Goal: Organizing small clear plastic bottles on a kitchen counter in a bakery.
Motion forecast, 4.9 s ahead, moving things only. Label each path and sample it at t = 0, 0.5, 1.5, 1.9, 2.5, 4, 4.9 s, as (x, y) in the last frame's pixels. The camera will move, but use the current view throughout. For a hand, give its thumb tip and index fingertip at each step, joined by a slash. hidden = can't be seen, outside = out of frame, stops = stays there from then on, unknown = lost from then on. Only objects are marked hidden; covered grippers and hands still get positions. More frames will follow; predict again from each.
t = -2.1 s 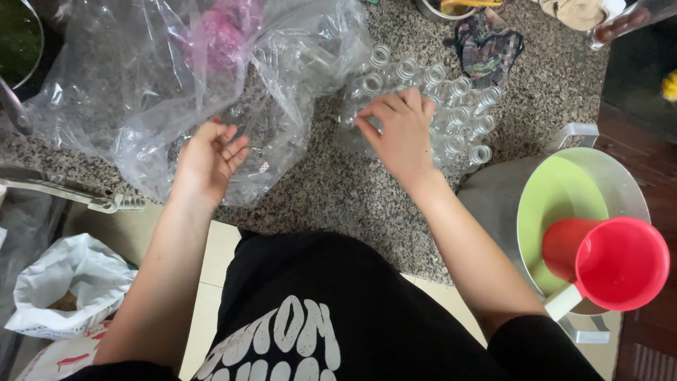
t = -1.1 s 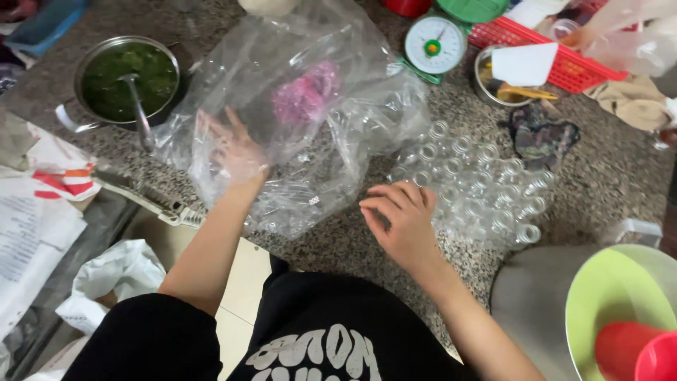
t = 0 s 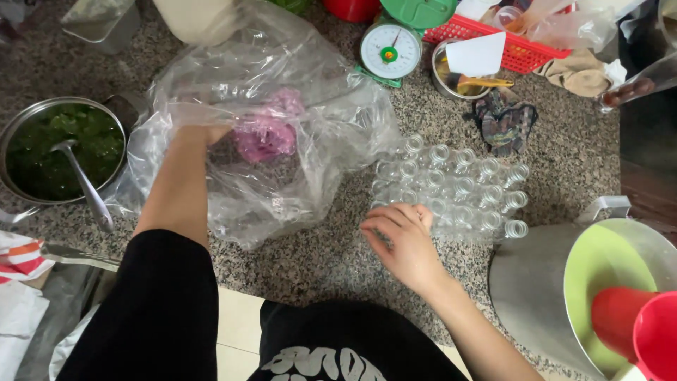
large clear plastic bag: (259, 127) (275, 150) (290, 185) (286, 184) (287, 193) stops
small clear plastic bottle: hidden hidden hidden (345, 221) (418, 257) (416, 275) (502, 271)
small clear plastic bottle: hidden hidden hidden hidden hidden (335, 283) (445, 296)
left hand: (242, 122)/(226, 97) (252, 151)/(251, 142) (249, 216)/(254, 193) (257, 230)/(254, 201) (241, 211)/(255, 183) (335, 304)/(318, 275) (442, 297)/(423, 277)
right hand: (367, 235)/(365, 227) (355, 246)/(352, 239) (305, 238)/(284, 222) (328, 236)/(345, 196) (403, 268)/(403, 254) (403, 288)/(421, 255) (485, 281)/(511, 259)

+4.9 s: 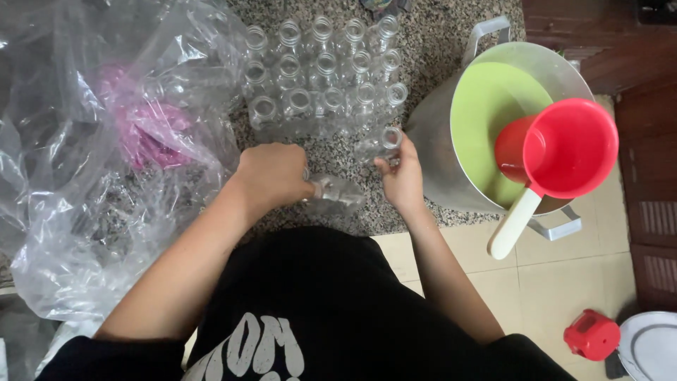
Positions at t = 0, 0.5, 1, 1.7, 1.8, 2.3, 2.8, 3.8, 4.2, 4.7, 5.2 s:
large clear plastic bag: (111, 153) (111, 153) (111, 153) (111, 153) (111, 153) (111, 153) (111, 153) (103, 140) (106, 133) (110, 137) (98, 159)
small clear plastic bottle: (379, 145) (385, 134) (389, 130) stops
small clear plastic bottle: (336, 192) (343, 190) (339, 182) (357, 148) (358, 147) (364, 150) (368, 133) stops
small clear plastic bottle: (323, 203) (324, 197) (318, 184) (320, 162) (326, 158) (329, 144) (336, 133) (331, 140) stops
left hand: (312, 193)/(291, 180) (320, 193)/(298, 178) (325, 187)/(299, 167) (325, 172)/(322, 149) (331, 168)/(327, 146) (338, 154)/(321, 127) (339, 151)/(321, 115) (130, 186)/(126, 178) (98, 116)/(46, 95) (111, 124)/(78, 118) (227, 233)/(209, 200)
right hand: (376, 162)/(394, 129) (382, 153)/(400, 125) (340, 204)/(361, 164) (352, 177)/(382, 141) (353, 176)/(380, 146) (354, 166)/(369, 140) (359, 162)/(383, 152) (361, 182)/(354, 181) (288, 177)/(276, 180) (267, 176)/(252, 179) (206, 196)/(203, 165)

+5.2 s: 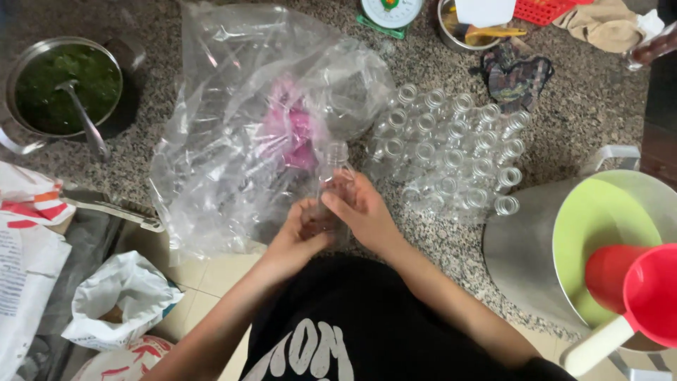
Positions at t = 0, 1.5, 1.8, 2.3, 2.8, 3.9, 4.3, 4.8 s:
large clear plastic bag: (259, 127) (259, 127) (259, 127) (259, 127) (259, 127) (259, 127) (265, 120) (256, 105)
small clear plastic bottle: (334, 190) (385, 207) (379, 202) (371, 202) (380, 208) (425, 183) (424, 183) (408, 180)
left hand: (328, 235)/(322, 202) (369, 227)/(399, 183) (368, 219)/(392, 177) (359, 223)/(382, 177) (359, 224)/(387, 187) (314, 187)/(315, 174) (271, 161)/(260, 135) (275, 87)/(264, 73)
right hand: (331, 198)/(335, 173) (434, 207)/(412, 217) (430, 203)/(405, 209) (423, 200)/(399, 208) (426, 206)/(402, 210) (421, 188)/(419, 182) (418, 192)/(418, 173) (296, 207)/(285, 190)

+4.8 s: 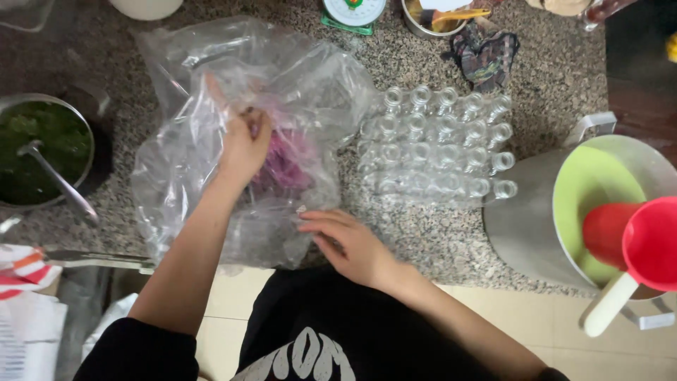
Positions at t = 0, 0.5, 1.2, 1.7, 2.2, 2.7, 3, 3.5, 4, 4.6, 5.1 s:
large clear plastic bag: (252, 143) (239, 136) (247, 130) (240, 128) (241, 140) (236, 131) stops
small pink plastic bag: (284, 153) (256, 157) (231, 195) stops
small clear plastic bottle: hidden hidden hidden hidden (257, 149) (308, 195) (388, 201) (366, 200) (382, 186) (377, 187) (377, 187)
small clear plastic bottle: hidden hidden hidden hidden (238, 144) (250, 165) (242, 160) (258, 186) (301, 195) (379, 228) (481, 242)
left hand: (266, 119)/(250, 106) (235, 113)/(229, 118) (265, 106)/(243, 72) (257, 94)/(253, 74) (251, 113)/(258, 122) (234, 150)/(248, 174) (220, 186)/(219, 185) (248, 195)/(253, 166) (298, 209)/(306, 176) (379, 248)/(383, 219) (412, 240)/(422, 216)
right hand: (318, 241)/(304, 227) (230, 181)/(237, 175) (293, 170)/(293, 142) (270, 181)/(265, 164) (258, 171)/(253, 141) (280, 212)/(296, 174) (396, 208)/(418, 189) (357, 214)/(385, 185) (372, 207)/(388, 167) (375, 261)/(396, 214) (462, 249)/(501, 238)

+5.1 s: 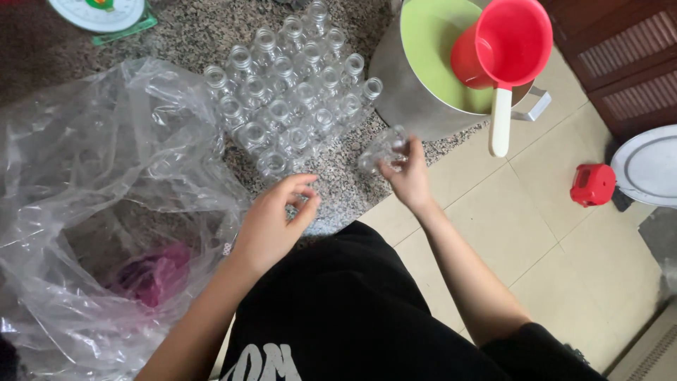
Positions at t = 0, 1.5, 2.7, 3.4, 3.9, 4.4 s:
large clear plastic bag: (116, 206) (129, 225) (75, 215) (65, 234) (66, 234) (99, 207)
small clear plastic bottle: (383, 151) (385, 119) stops
small clear plastic bottle: hidden hidden hidden (144, 212) (147, 185) (243, 205)
left hand: (318, 205)/(313, 177) (109, 206)/(55, 179) (64, 145)/(4, 122) (117, 182)/(124, 191) (89, 179)/(108, 167) (73, 150)/(40, 125)
right hand: (377, 165)/(398, 133) (210, 263)/(204, 248) (188, 270)/(191, 252) (137, 285)/(77, 241) (159, 235)/(166, 195) (264, 196)/(263, 184)

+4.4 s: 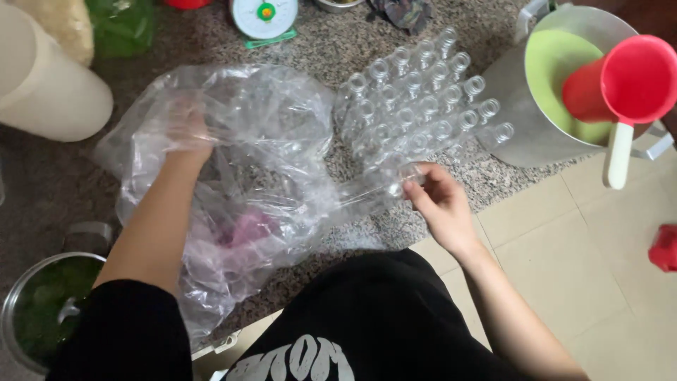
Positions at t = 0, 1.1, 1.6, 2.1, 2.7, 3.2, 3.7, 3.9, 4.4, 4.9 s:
small clear plastic bottle: (376, 193) (474, 158) (476, 152) stops
small clear plastic bottle: hidden (358, 206) (427, 220) (452, 180) (450, 166) stops
small clear plastic bottle: hidden hidden hidden hidden hidden hidden hidden hidden (274, 173) (285, 240)
small clear plastic bottle: hidden hidden hidden hidden hidden hidden hidden hidden (255, 167) (258, 243)
left hand: (218, 130)/(200, 106) (369, 224)/(355, 187) (413, 229)/(405, 203) (394, 231)/(387, 209) (354, 213)/(355, 200) (245, 172)/(234, 158) (291, 150)/(258, 121) (284, 151)/(258, 148) (289, 177)/(255, 177) (297, 281)/(265, 285)
right hand: (408, 185)/(406, 176) (481, 160)/(499, 148) (522, 190)/(484, 191) (476, 192)/(487, 171) (464, 176)/(476, 148) (405, 185)/(402, 177) (370, 205)/(364, 198) (362, 214)/(357, 207) (356, 226)/(351, 219) (311, 278)/(290, 249)

